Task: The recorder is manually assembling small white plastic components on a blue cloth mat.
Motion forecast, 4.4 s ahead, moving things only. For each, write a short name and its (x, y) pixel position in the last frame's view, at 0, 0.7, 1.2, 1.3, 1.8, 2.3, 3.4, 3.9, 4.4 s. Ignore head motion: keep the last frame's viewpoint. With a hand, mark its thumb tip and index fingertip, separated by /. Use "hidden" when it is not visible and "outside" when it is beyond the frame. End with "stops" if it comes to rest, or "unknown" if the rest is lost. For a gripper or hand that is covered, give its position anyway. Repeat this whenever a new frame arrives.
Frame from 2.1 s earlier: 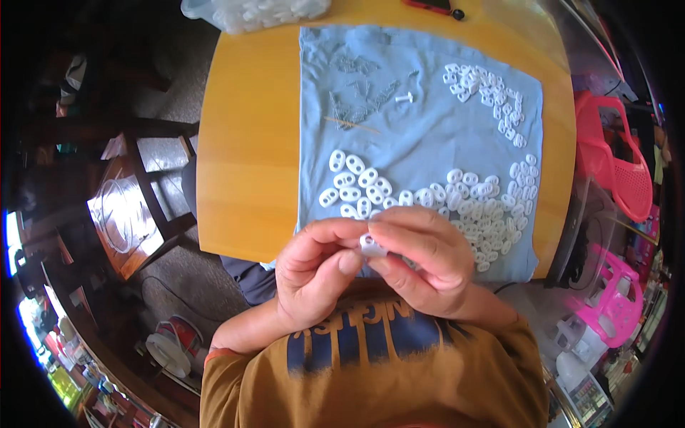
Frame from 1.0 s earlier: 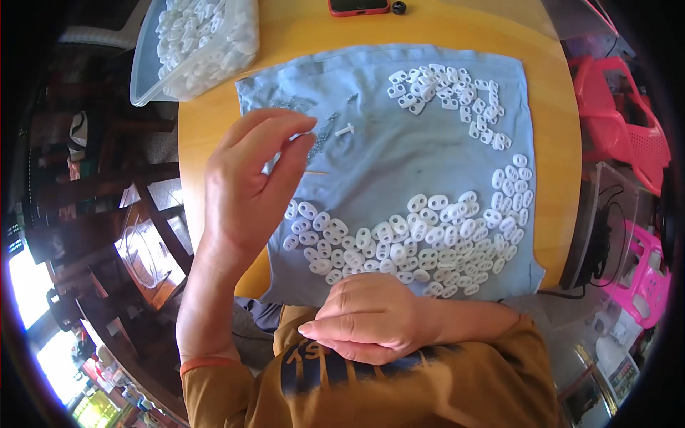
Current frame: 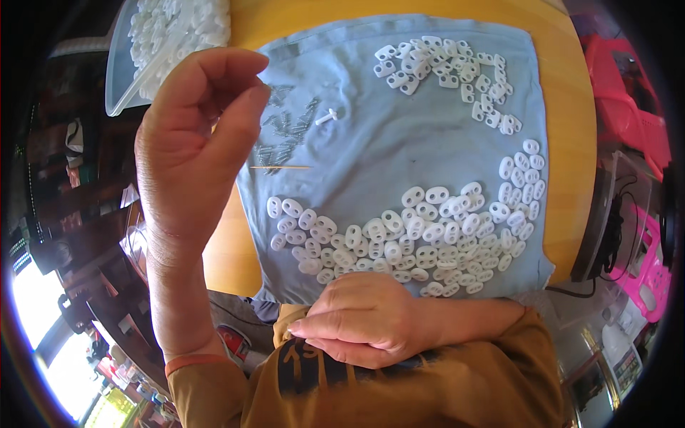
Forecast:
left hand: (256, 97)/(259, 71) (185, 171)/(187, 154) (203, 205)/(196, 192) (218, 205)/(209, 185) (213, 190)/(208, 175) (274, 202)/(250, 166) (222, 120)/(228, 98) (234, 95)/(245, 84) (250, 87)/(254, 89)
right hand: (318, 337)/(299, 327) (322, 322)/(303, 312) (324, 325)/(304, 318) (326, 324)/(305, 316) (324, 320)/(303, 313) (328, 320)/(310, 312) (331, 314)/(309, 303) (331, 308)/(311, 297) (329, 312)/(307, 302)

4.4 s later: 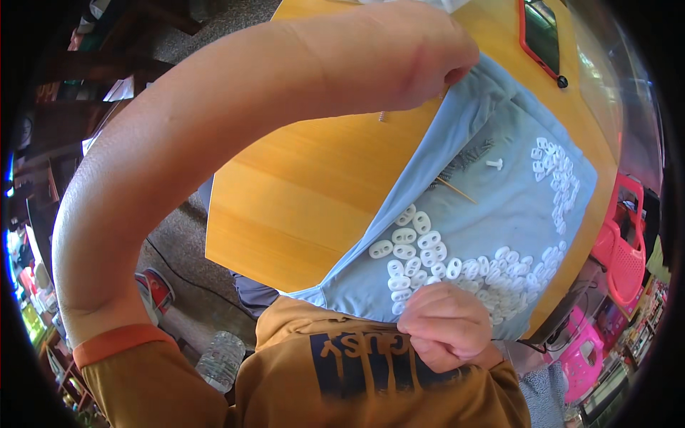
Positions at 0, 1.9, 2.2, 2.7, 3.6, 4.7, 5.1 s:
white cord lock plunger: hidden hidden hidden hidden (483, 313) (454, 315) (452, 311)
left hand: (448, 80)/(443, 81) (432, 69)/(439, 64) (429, 65)/(428, 53) (299, 191)/(297, 188) (426, 327)/(439, 309) (432, 319)/(437, 280) (431, 320)/(437, 283)
right hand: (408, 333)/(408, 324) (401, 328)/(399, 324) (405, 345)/(406, 341) (567, 242)/(576, 231) (495, 315)/(485, 295) (469, 320)/(461, 310) (461, 318)/(456, 308)

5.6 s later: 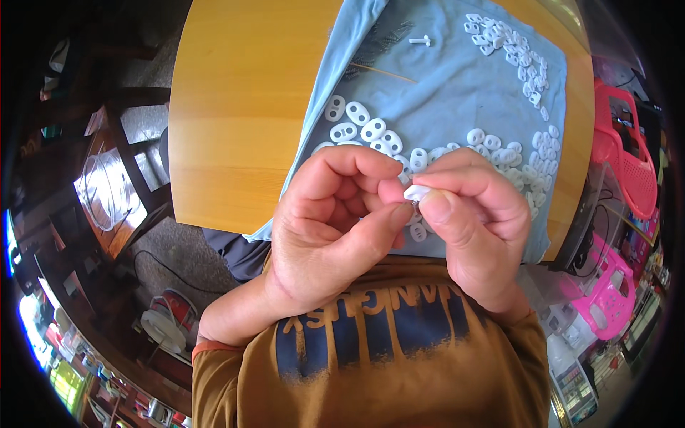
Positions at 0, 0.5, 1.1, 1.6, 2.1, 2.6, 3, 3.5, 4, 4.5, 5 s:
white cord lock plunger: (416, 193) (414, 193) (407, 188) (412, 186) (412, 190) (408, 188) (416, 178) (428, 196) (370, 212) (348, 213) (342, 216)
left hand: (400, 217)/(391, 169) (399, 213)/(386, 166) (400, 209)/(386, 168) (405, 216)/(393, 162) (406, 211)/(383, 145) (397, 207)/(383, 150) (379, 195)/(372, 148) (343, 221)/(337, 195) (367, 229)/(370, 209) (335, 216)/(343, 211) (332, 221)/(336, 218)
right hand: (431, 205)/(420, 187) (431, 204)/(420, 187) (420, 198)/(409, 192) (421, 192)/(412, 186) (427, 197)/(422, 189) (420, 192)/(419, 184) (425, 184)/(425, 172) (435, 208)/(441, 184) (396, 230)/(383, 207) (406, 162)/(400, 149) (396, 150)/(399, 142)

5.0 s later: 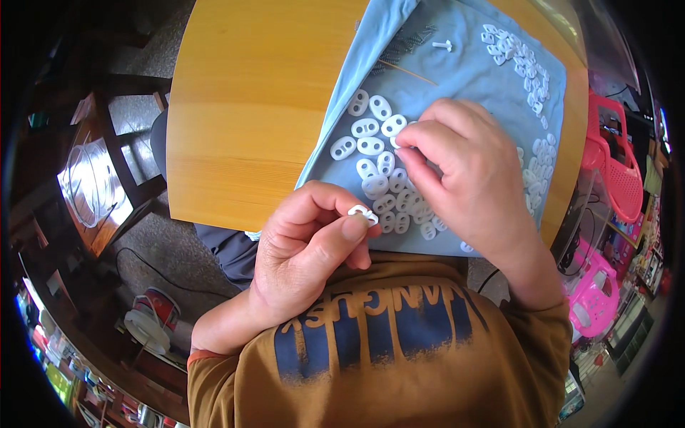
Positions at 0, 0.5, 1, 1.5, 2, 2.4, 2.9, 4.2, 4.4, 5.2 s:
small metal spring: hidden hidden hidden hidden (391, 147) (400, 170) (401, 216) (403, 209) (402, 209) (399, 212)
white cord lock plunger: (363, 214) (368, 212) (367, 212) (360, 204) (364, 203) (367, 203) (384, 207) (386, 205) (384, 206) (387, 212)
left hand: (354, 219)/(356, 216) (359, 220)/(364, 216) (361, 220)/(365, 214) (351, 210)/(356, 205) (355, 208)/(360, 203) (362, 213)/(354, 202) (371, 214)/(366, 195) (377, 217)/(374, 195) (375, 220)/(372, 200) (372, 218)/(364, 209)
right hand: (414, 149)/(419, 142) (413, 166)/(403, 150) (405, 151)/(416, 147) (410, 142)/(419, 143) (414, 145)/(420, 137) (422, 165)/(428, 163) (413, 219)/(424, 220) (407, 213)/(419, 206) (413, 213)/(418, 206) (400, 211)/(406, 203)

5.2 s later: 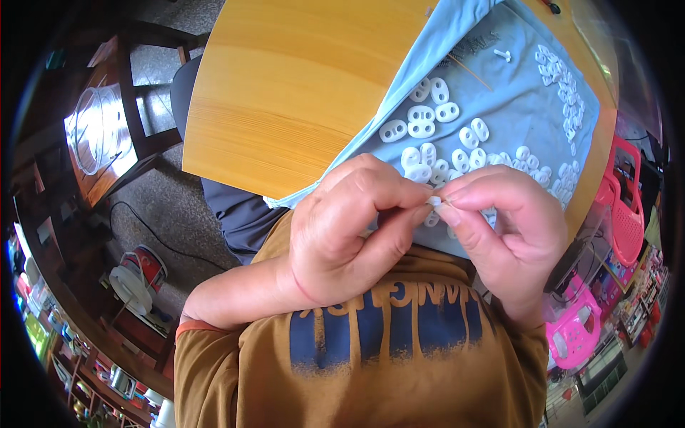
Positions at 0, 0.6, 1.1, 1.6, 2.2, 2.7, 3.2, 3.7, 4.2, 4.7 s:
small metal spring: (445, 202) (445, 195) (447, 199) (450, 202) hidden hidden (454, 210) (438, 203) (421, 197) (412, 191)
white cord lock plunger: (433, 200) (427, 191) (434, 198) (431, 198) (432, 199) (440, 202) (439, 201) (434, 207) (403, 191) (394, 185)
left hand: (416, 204)/(412, 193) (418, 198)/(408, 181) (421, 207)/(415, 190) (423, 205)/(419, 190) (419, 208)/(415, 195) (424, 209)/(424, 190) (426, 219)/(432, 180) (424, 225)/(433, 195) (394, 202)/(391, 173) (383, 194)/(379, 168)
right hand: (445, 202)/(456, 195) (445, 206)/(452, 178) (440, 204)/(446, 202) (452, 216)/(455, 191) (445, 207)/(455, 208) (450, 210)/(460, 203) (451, 214)/(463, 201) (450, 218)/(450, 212) (473, 145)/(479, 117) (455, 130)/(471, 123)

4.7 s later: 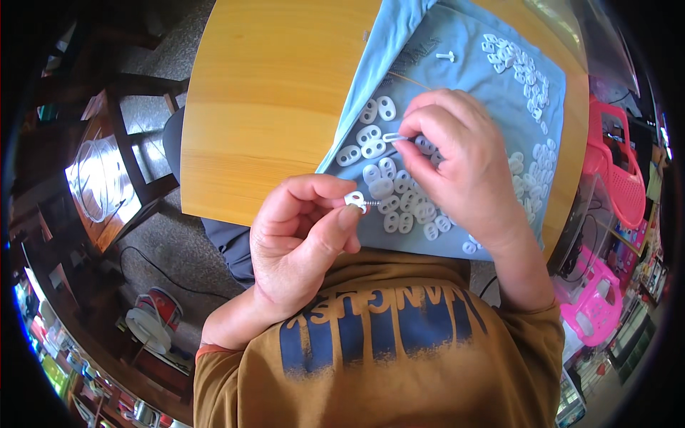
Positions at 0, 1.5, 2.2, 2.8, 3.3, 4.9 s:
white cord lock plunger: (355, 201) (402, 200) (426, 192) (430, 190) (426, 189) (433, 208)
white oval cord lock housing: (395, 137) (479, 189) (465, 178) (456, 180) (446, 175) (435, 192)
left hand: (348, 210)/(340, 188) (389, 209)/(394, 179) (420, 209)/(420, 180) (423, 207)/(423, 177) (419, 210)/(411, 150) (418, 229)/(420, 165)
right hand: (411, 139)/(422, 130) (497, 205)/(475, 175) (487, 184)/(471, 157) (464, 196)/(468, 171) (454, 201)/(461, 164) (446, 225)/(437, 169)

